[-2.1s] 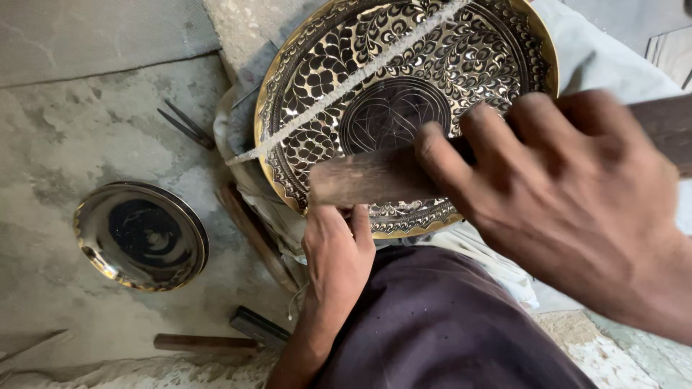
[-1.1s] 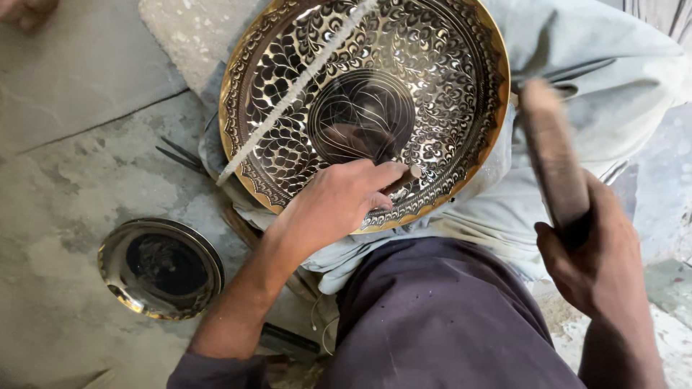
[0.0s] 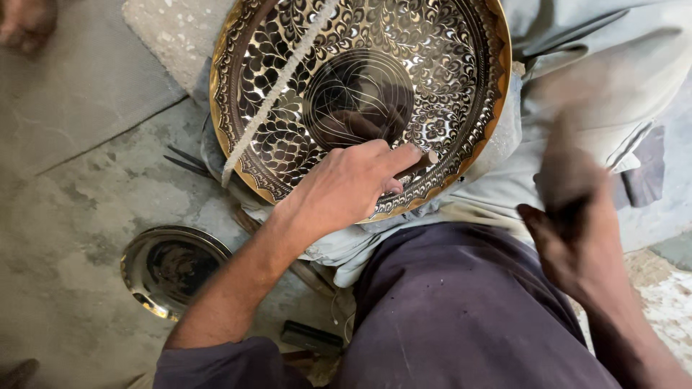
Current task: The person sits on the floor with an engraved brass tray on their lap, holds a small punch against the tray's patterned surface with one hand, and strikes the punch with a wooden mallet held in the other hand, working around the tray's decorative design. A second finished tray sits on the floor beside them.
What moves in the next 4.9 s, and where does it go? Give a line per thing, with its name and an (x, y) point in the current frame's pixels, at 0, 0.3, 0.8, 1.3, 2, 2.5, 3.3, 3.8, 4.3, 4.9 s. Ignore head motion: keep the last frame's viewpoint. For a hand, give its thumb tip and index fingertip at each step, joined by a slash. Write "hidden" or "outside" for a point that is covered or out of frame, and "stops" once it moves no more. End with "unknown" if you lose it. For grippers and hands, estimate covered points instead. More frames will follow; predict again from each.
wooden mallet stick: (564, 162) (530, 184) (576, 164) (531, 203) (523, 213) (567, 177) (636, 123) (522, 175) (556, 159) (569, 176)
left hand: (404, 188)/(421, 155) (401, 184)/(418, 156) (398, 184)/(419, 158) (391, 183)/(412, 162) (390, 184)/(418, 162) (391, 174)/(418, 152) (399, 183)/(416, 154) (397, 182)/(416, 159) (397, 183)/(419, 158) (392, 179)/(420, 159)
right hand: (528, 208)/(556, 160) (536, 212)/(561, 170) (546, 217)/(561, 185) (550, 229)/(566, 180) (538, 240)/(555, 187) (536, 216)/(576, 169) (540, 185)/(564, 149) (527, 200)/(538, 158) (523, 208)/(533, 173) (529, 221)/(548, 180)

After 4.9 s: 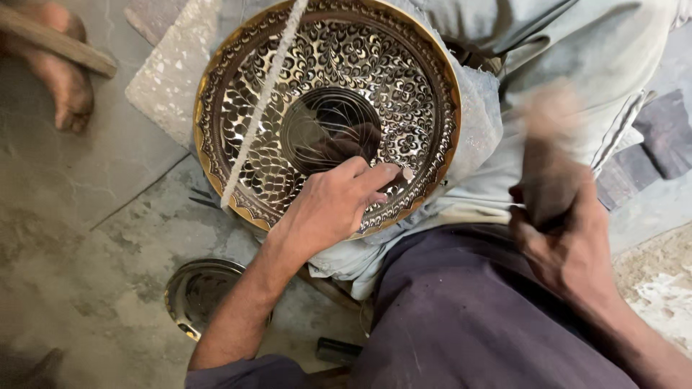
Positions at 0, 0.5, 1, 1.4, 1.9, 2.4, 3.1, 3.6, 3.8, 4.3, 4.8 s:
wooden mallet stick: (549, 168) (515, 192) (518, 160) (493, 149) (525, 158) (557, 112) (492, 150) (530, 121) (511, 130) (545, 123) (495, 184)
small engraving punch: (395, 183) (395, 183) (369, 171) (367, 178) (434, 200) (373, 172) (379, 173) stops
left hand: (373, 193)/(394, 172) (382, 197)/(395, 170) (375, 191)/(372, 159) (374, 191)/(370, 161) (439, 220)/(431, 188) (377, 189)/(373, 157) (374, 191)/(375, 164) stops
right hand: (518, 217)/(528, 174) (530, 223)/(538, 172) (542, 185)/(532, 147) (517, 171)/(505, 130) (496, 262)/(477, 211) (523, 181)/(540, 145) (495, 178)/(501, 142) (489, 171)/(495, 132) (483, 174)/(492, 126) (494, 179)/(501, 136) (502, 198)/(499, 160)

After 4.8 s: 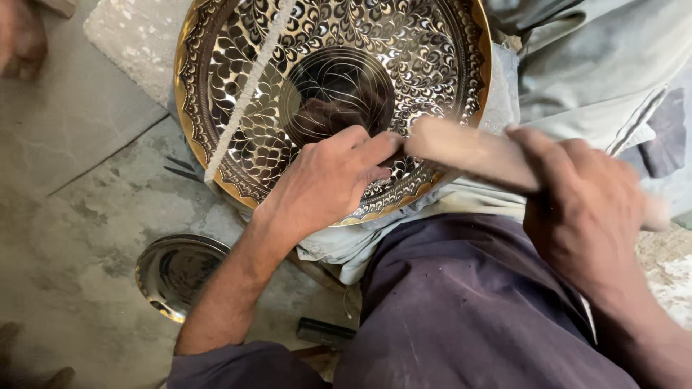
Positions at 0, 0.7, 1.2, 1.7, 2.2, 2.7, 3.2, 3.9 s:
wooden mallet stick: (524, 171) (546, 150) (610, 104) (541, 141) (595, 114) (525, 148) (607, 126) (554, 157)
small engraving punch: (396, 152) (402, 151) (375, 146) (386, 151) (403, 153) (408, 150) stops
left hand: (384, 171)/(394, 144) (386, 171)/(400, 140) (380, 164)/(374, 131) (384, 167)/(388, 135) (390, 169)/(403, 139) (389, 168)/(401, 141) (387, 171)/(403, 142) (389, 167)/(408, 141)
right hand: (529, 187)/(535, 144) (531, 200)/(542, 145) (550, 154)/(570, 105) (567, 159)/(551, 99) (540, 167)/(553, 121) (529, 178)/(540, 129) (521, 181)/(548, 135) (523, 195)/(534, 142)

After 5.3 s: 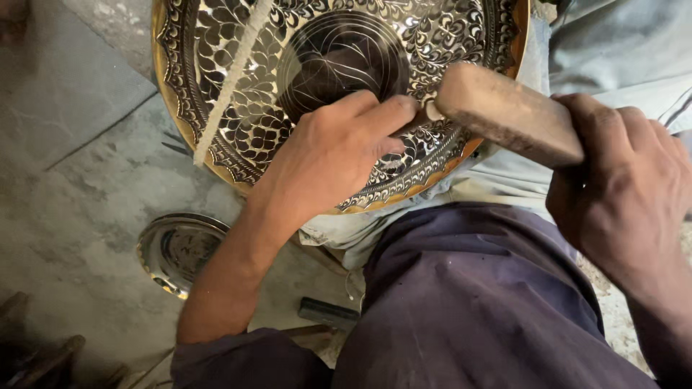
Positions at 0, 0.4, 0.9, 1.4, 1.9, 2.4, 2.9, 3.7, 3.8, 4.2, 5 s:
wooden mallet stick: (551, 132) (638, 112) (590, 117) (628, 143) (580, 148) (563, 152) (650, 165) outside outside outside outside
small engraving punch: (415, 121) (429, 125) (431, 126) (433, 127) (435, 127) (436, 125) (432, 115) (250, 272) (259, 283) (255, 304) (249, 314)
left hand: (401, 145)/(409, 110) (407, 144)/(424, 110) (407, 146)/(430, 113) (410, 148)/(430, 115) (406, 142)/(431, 114) (405, 138)/(430, 112) (413, 134)/(434, 97) (274, 261)/(248, 259) (281, 275)/(256, 271) (272, 296)/(249, 291) (263, 303)/(241, 303)
right hand: (570, 154)/(576, 102) (552, 160)/(578, 120) (542, 154)/(597, 91) (557, 170)/(607, 120) (540, 176)/(578, 114) (558, 170)/(587, 139) (584, 179)/(601, 145) unknown

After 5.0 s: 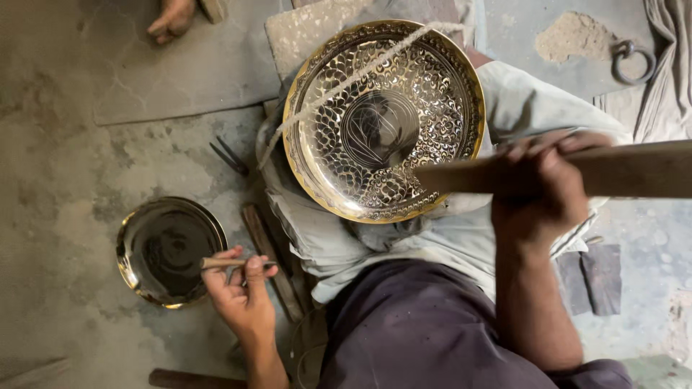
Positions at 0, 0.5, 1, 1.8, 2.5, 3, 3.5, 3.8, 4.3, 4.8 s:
wooden mallet stick: (568, 173) (581, 191) (582, 244) (537, 170) (534, 156) (540, 174) (541, 162) (534, 198) (517, 190) (510, 209)
small engraving punch: (237, 264) (224, 270) (312, 192) (411, 147) (418, 147) (415, 148) (420, 155) (416, 157) (424, 160) (432, 166)
left hand: (253, 258)/(233, 254) (244, 265)/(223, 259) (333, 197)/(318, 183) (409, 164)/(416, 137) (407, 161)/(421, 137) (408, 162)/(417, 146) (399, 164)/(423, 146) (402, 163)/(424, 149) (406, 166)/(428, 151) (413, 173)/(438, 157)
right hand: (538, 167)/(553, 151) (516, 204)/(525, 184) (564, 227)/(567, 229) (529, 195)/(554, 141) (528, 187)/(550, 125) (531, 194)/(531, 134) (530, 201)/(547, 144) (530, 210)/(543, 155) (517, 228)/(546, 171) (506, 243)/(524, 198)

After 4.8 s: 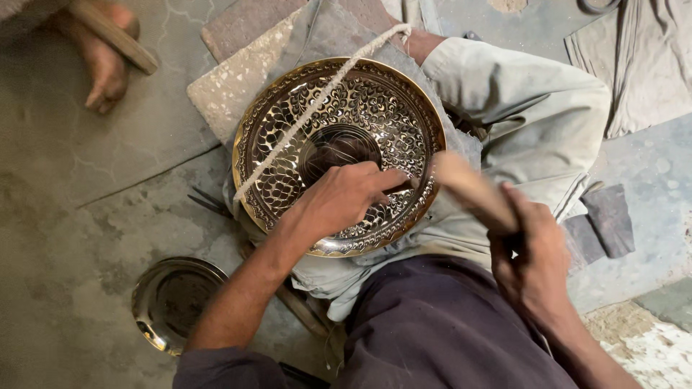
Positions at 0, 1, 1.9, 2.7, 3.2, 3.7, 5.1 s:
wooden mallet stick: (492, 207) (519, 201) (515, 209) (489, 221) (499, 143) (398, 161) (393, 150)
small engraving punch: (401, 187) (401, 190) (408, 191) (410, 190) (338, 204) hidden hidden
left hand: (385, 197)/(405, 177) (388, 203)/(401, 182) (388, 200)/(410, 181) (379, 195)/(406, 182) (358, 196)/(341, 199) (356, 212)/(346, 214) (366, 203)/(352, 204)
right hand: (496, 241)/(503, 195) (507, 233)/(517, 190) (500, 250)/(539, 201) (503, 250)/(522, 200) (504, 177)/(511, 128) (390, 150)/(343, 130) (442, 147)/(386, 120)

